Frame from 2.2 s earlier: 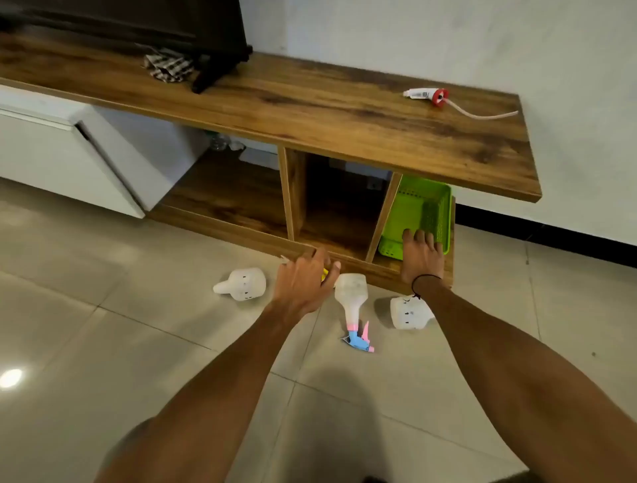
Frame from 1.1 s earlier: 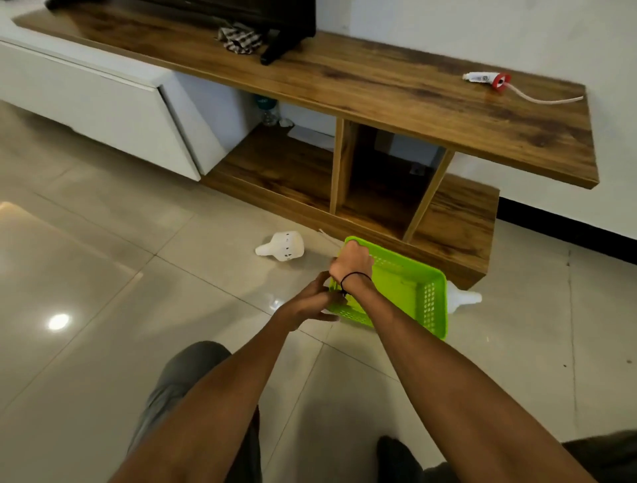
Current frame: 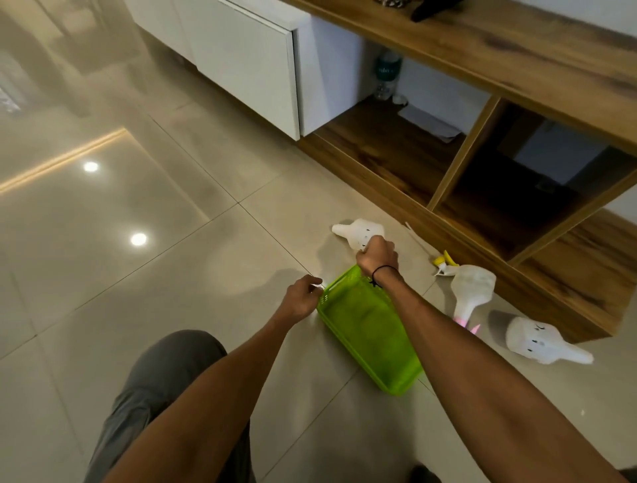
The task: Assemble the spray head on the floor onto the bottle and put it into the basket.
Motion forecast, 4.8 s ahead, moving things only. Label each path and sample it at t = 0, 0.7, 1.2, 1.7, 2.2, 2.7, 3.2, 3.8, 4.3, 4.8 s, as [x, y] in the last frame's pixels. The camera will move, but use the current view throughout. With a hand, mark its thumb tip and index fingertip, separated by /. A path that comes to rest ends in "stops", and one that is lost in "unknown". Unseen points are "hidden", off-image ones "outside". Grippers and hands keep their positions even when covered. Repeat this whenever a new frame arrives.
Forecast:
white bottle with cartoon face: [361, 234] [358, 230] [363, 226] [366, 249] [376, 268] [375, 266] [356, 248] [363, 256] [367, 263] [367, 264]
yellow and white spray head: [444, 264] [444, 264] hidden hidden hidden hidden [448, 228] [455, 207] [451, 210] [447, 216]
left hand: [318, 289]/[320, 284] [332, 269]/[336, 264] [352, 235]/[350, 244] [380, 246]/[361, 244] [392, 273]/[368, 253] [391, 275]/[368, 252] [361, 274]/[350, 237] [366, 285]/[361, 244] [369, 290]/[365, 250] [369, 290]/[366, 250]
right hand: [360, 254]/[370, 245] [361, 251]/[373, 219] [360, 242]/[376, 215] [392, 246]/[399, 238] [433, 267]/[434, 247] [426, 272]/[411, 253] [465, 249]/[437, 229] [457, 228]/[445, 212] [455, 232]/[442, 216] [451, 238]/[434, 221]

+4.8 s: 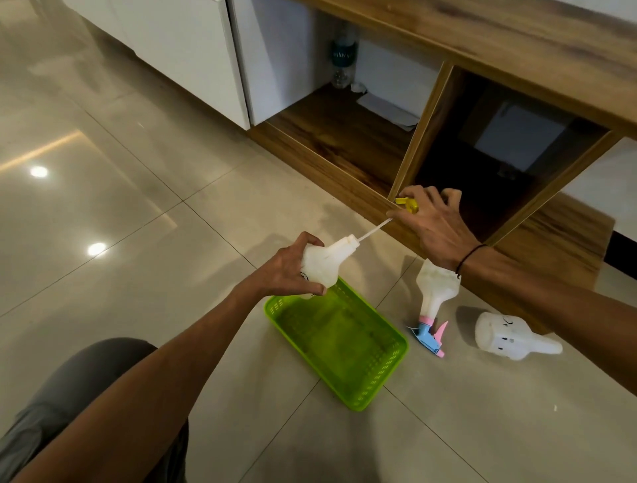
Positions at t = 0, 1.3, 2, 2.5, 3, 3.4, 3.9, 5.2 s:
white bottle with cartoon face: [324, 262] [329, 271] [329, 278] [329, 262] [324, 248] [323, 251] [328, 250] [332, 274]
yellow and white spray head: [407, 205] [374, 251] [373, 249] [375, 250] [384, 234] [385, 237] [391, 239] [376, 249]
left hand: [324, 292]/[320, 246] [327, 299]/[330, 255] [328, 305]/[330, 264] [337, 293]/[320, 238] [308, 234]/[321, 244] [304, 231]/[320, 254] [316, 262]/[316, 234] [333, 307]/[319, 254]
right hand: [412, 229]/[393, 210] [359, 267]/[361, 250] [361, 265]/[359, 252] [349, 260]/[361, 255] [361, 242]/[367, 237] [363, 246]/[367, 239] [368, 246]/[372, 243] [353, 265]/[369, 256]

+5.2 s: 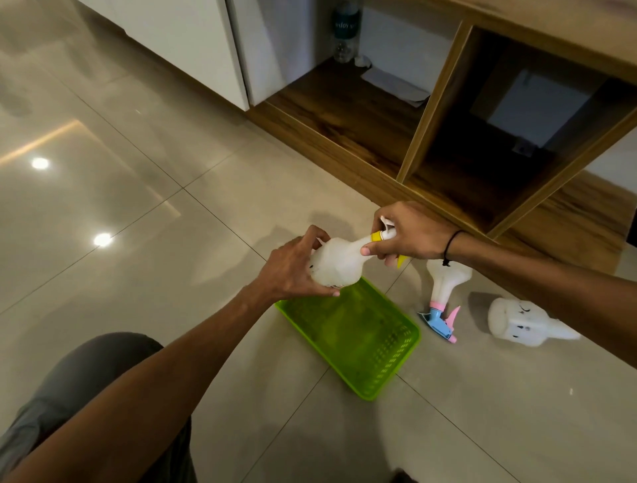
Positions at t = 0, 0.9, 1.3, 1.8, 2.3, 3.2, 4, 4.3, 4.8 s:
white bottle with cartoon face: [338, 261] [324, 274] [327, 274] stops
yellow and white spray head: [385, 234] [325, 253] [331, 249] [344, 251] stops
spray bottle with blue and pink head: [444, 289] [444, 289] [444, 289] [444, 289] [444, 289] [451, 277] [486, 274] [452, 282] [396, 294]
left hand: [341, 295]/[325, 241] [327, 299]/[312, 250] [316, 298]/[312, 240] [347, 216]/[349, 214] [445, 263]/[439, 261] [440, 322]/[446, 294] [470, 294]/[459, 265] [446, 294]/[433, 264] [392, 305]/[376, 282]
right hand: [361, 252]/[378, 242] [325, 268]/[324, 239] [323, 261]/[338, 224] [380, 235]/[393, 218] [460, 284]/[466, 264] [460, 332]/[451, 321] [511, 258]/[495, 251] [478, 266]/[471, 259] [414, 280]/[406, 272]

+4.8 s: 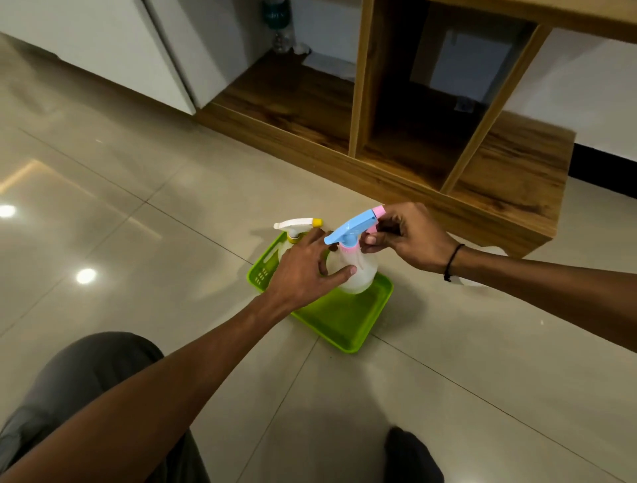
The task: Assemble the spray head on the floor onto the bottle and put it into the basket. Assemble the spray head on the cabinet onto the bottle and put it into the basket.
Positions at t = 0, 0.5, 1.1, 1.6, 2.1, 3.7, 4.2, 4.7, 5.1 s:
spray bottle with blue and pink head: [353, 255] [316, 285] [309, 288] [313, 282] stops
white bottle with face and label: [480, 267] [480, 267] [480, 267] [480, 267] [480, 267] [442, 267] [414, 232] [396, 165] [415, 10]
left hand: [354, 267]/[337, 250] [317, 293]/[306, 271] [282, 291]/[298, 272] [280, 242]/[288, 238] [363, 234]/[364, 232] [447, 293]/[450, 233] [431, 222]/[417, 203] [414, 119]/[406, 132] outside
right hand: [369, 239]/[358, 233] [334, 273]/[334, 269] [329, 280]/[332, 271] [363, 265]/[347, 255] [402, 255]/[391, 245] unknown

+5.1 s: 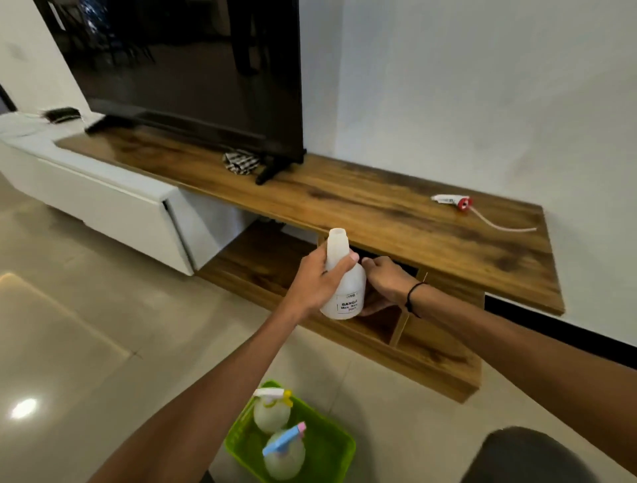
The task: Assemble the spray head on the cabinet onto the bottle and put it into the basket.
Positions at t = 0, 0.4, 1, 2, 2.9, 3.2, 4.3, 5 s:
white bottle with face and label: [342, 283] [380, 192] [408, 198] [405, 182] [401, 182] [405, 179] stops
red and white spray head: [453, 201] [453, 201] [438, 198] [498, 39] [439, 107] [428, 133] [435, 150] [417, 163]
left hand: [357, 255]/[355, 257] [393, 188]/[381, 197] [416, 198]/[405, 194] [418, 196]/[414, 196] [418, 197]/[412, 189] stops
right hand: [361, 262]/[357, 277] [401, 192]/[395, 216] [442, 203]/[444, 204] [457, 95]/[459, 103] [413, 144]/[421, 156] [407, 165]/[406, 158] [408, 149]/[414, 148] [401, 176]/[411, 168]

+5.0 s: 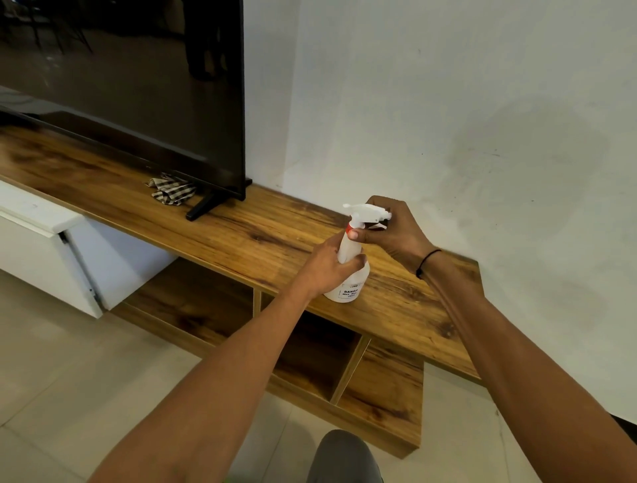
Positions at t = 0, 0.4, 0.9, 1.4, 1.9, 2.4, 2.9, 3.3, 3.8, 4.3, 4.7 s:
white bottle with face and label: [348, 271] [346, 271] [343, 273] [349, 280] [351, 282] [354, 286] [353, 290] [331, 302] [283, 422] outside outside
red and white spray head: [365, 215] [365, 217] [366, 219] [369, 222] [369, 224] [371, 226] [376, 230] [353, 244] [281, 364] [255, 466] outside
left hand: [364, 253]/[361, 245] [353, 294]/[344, 245] [348, 300]/[331, 256] [357, 316]/[339, 261] [367, 315]/[338, 258] [359, 321]/[346, 266] [363, 320]/[348, 268] [350, 328]/[316, 274] [313, 447]/[266, 386] outside/[244, 477] outside
right hand: [347, 236]/[358, 225] [340, 234]/[353, 226] [339, 236]/[354, 232] [344, 244]/[359, 239] [346, 245]/[360, 244] [348, 244]/[367, 244] [353, 253]/[373, 249] [327, 261]/[354, 263] [262, 392]/[296, 382] outside/[265, 477] outside

